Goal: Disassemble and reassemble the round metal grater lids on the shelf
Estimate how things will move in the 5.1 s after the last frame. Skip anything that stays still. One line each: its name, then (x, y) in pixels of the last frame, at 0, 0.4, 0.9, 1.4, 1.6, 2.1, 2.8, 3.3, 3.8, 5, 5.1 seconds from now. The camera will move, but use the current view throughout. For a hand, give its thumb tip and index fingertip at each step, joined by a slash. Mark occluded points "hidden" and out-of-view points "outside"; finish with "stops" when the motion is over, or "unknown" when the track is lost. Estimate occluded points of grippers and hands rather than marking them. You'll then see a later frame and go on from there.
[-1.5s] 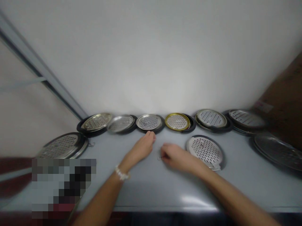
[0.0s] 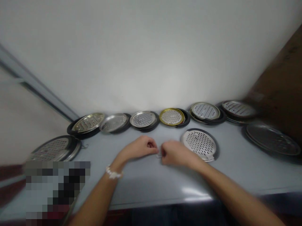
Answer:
small wire ring with hook: (159, 156) (159, 152) (158, 136) (162, 133) stops
left hand: (159, 150)/(158, 151) (159, 155)/(160, 156) (161, 139)/(160, 140) (163, 135)/(161, 133) (161, 133)/(159, 130) (159, 131)/(159, 130) (162, 135)/(159, 130) (161, 133)/(158, 132) (162, 135)/(159, 133) stops
right hand: (164, 161)/(163, 159) (162, 156)/(162, 156) (158, 138)/(158, 138) (161, 130)/(162, 132) (161, 130)/(161, 133) (161, 131)/(159, 136) (161, 132)/(161, 135) (159, 132)/(161, 135) stops

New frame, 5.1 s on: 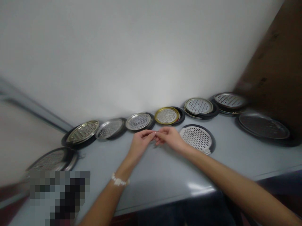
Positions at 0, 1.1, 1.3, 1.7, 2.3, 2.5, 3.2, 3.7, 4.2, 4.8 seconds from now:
left hand: (157, 134)/(157, 133) (157, 135)/(157, 135) (158, 136)/(157, 135) (160, 136)/(159, 137) (160, 139)/(161, 137) (158, 140)/(161, 138) (156, 140)/(159, 139) (155, 140)/(159, 139) (156, 140)/(159, 140) (156, 142)/(160, 142)
right hand: (152, 133)/(156, 136) (156, 132)/(158, 133) (156, 132)/(160, 134) (158, 131)/(158, 133) (161, 129)/(159, 133) (160, 129)/(159, 133) (160, 131)/(158, 132) (159, 135)/(157, 137) stops

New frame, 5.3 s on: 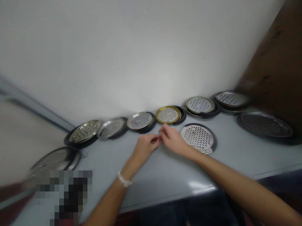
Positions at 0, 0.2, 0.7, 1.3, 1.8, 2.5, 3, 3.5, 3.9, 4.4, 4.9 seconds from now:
left hand: (158, 141)/(161, 140) (158, 141)/(161, 140) (158, 141)/(161, 139) (158, 141)/(162, 140) (157, 140)/(160, 140) (156, 138)/(158, 138) (156, 138)/(158, 138) (156, 137)/(157, 137) (155, 132)/(157, 133) (158, 132)/(158, 134) (157, 133)/(157, 135)
right hand: (161, 133)/(160, 135) (161, 133)/(160, 134) (161, 133)/(160, 135) (161, 133)/(160, 135) (161, 134)/(159, 135) (159, 135)/(157, 135) (160, 138)/(156, 137) (160, 137)/(157, 137) (160, 131)/(160, 131) (159, 128)/(161, 128) (160, 132)/(159, 134)

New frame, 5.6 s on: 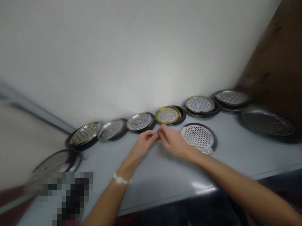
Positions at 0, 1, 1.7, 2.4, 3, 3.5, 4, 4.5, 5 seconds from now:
round perforated metal lid with black back: (198, 138) (198, 138) (198, 138) (198, 138) (196, 139) (191, 141) (173, 154) (173, 174) (180, 137)
small wire ring with hook: (158, 134) (158, 130) (158, 131) (159, 132) (158, 133) (161, 135) (159, 137) (164, 140) (155, 135)
left hand: (160, 136)/(158, 138) (158, 133)/(157, 135) (158, 133)/(157, 136) (161, 136)/(159, 135) (156, 136)/(158, 139) (160, 136)/(163, 141) (158, 135)/(160, 141) (164, 142)/(166, 148) (154, 133)/(156, 139)
right hand: (160, 134)/(158, 135) (159, 130)/(160, 130) (159, 130)/(160, 130) (159, 132)/(159, 133) (178, 128)/(178, 126) (194, 160)/(191, 137) (180, 185)/(176, 160) (191, 194)/(183, 184) (189, 129)/(189, 128)

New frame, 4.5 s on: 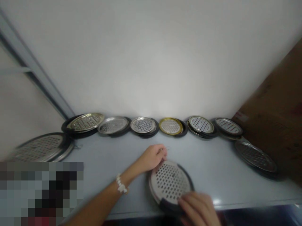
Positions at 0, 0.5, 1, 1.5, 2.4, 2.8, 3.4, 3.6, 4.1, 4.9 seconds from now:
round perforated metal lid with black back: (171, 185) (181, 150) (171, 153) (169, 151) (179, 152) stops
small wire ring with hook: (167, 149) (158, 142) (162, 144) (162, 148) (179, 164) (179, 165) (177, 164) (177, 164) (176, 166) (179, 162)
left hand: (167, 151)/(166, 158) (158, 139)/(158, 146) (161, 145)/(163, 145) (162, 148)/(160, 147) (178, 165)/(179, 165) (180, 169)/(178, 166) (180, 166)/(179, 162) stops
right hand: (186, 209)/(181, 196) (193, 144)/(191, 143) (181, 141)/(180, 138) (171, 168)/(171, 148) (182, 167)/(179, 166) (183, 165)/(180, 163) (180, 169)/(178, 165) (179, 168)/(178, 164) (179, 165)/(178, 163) (178, 159)/(181, 160)

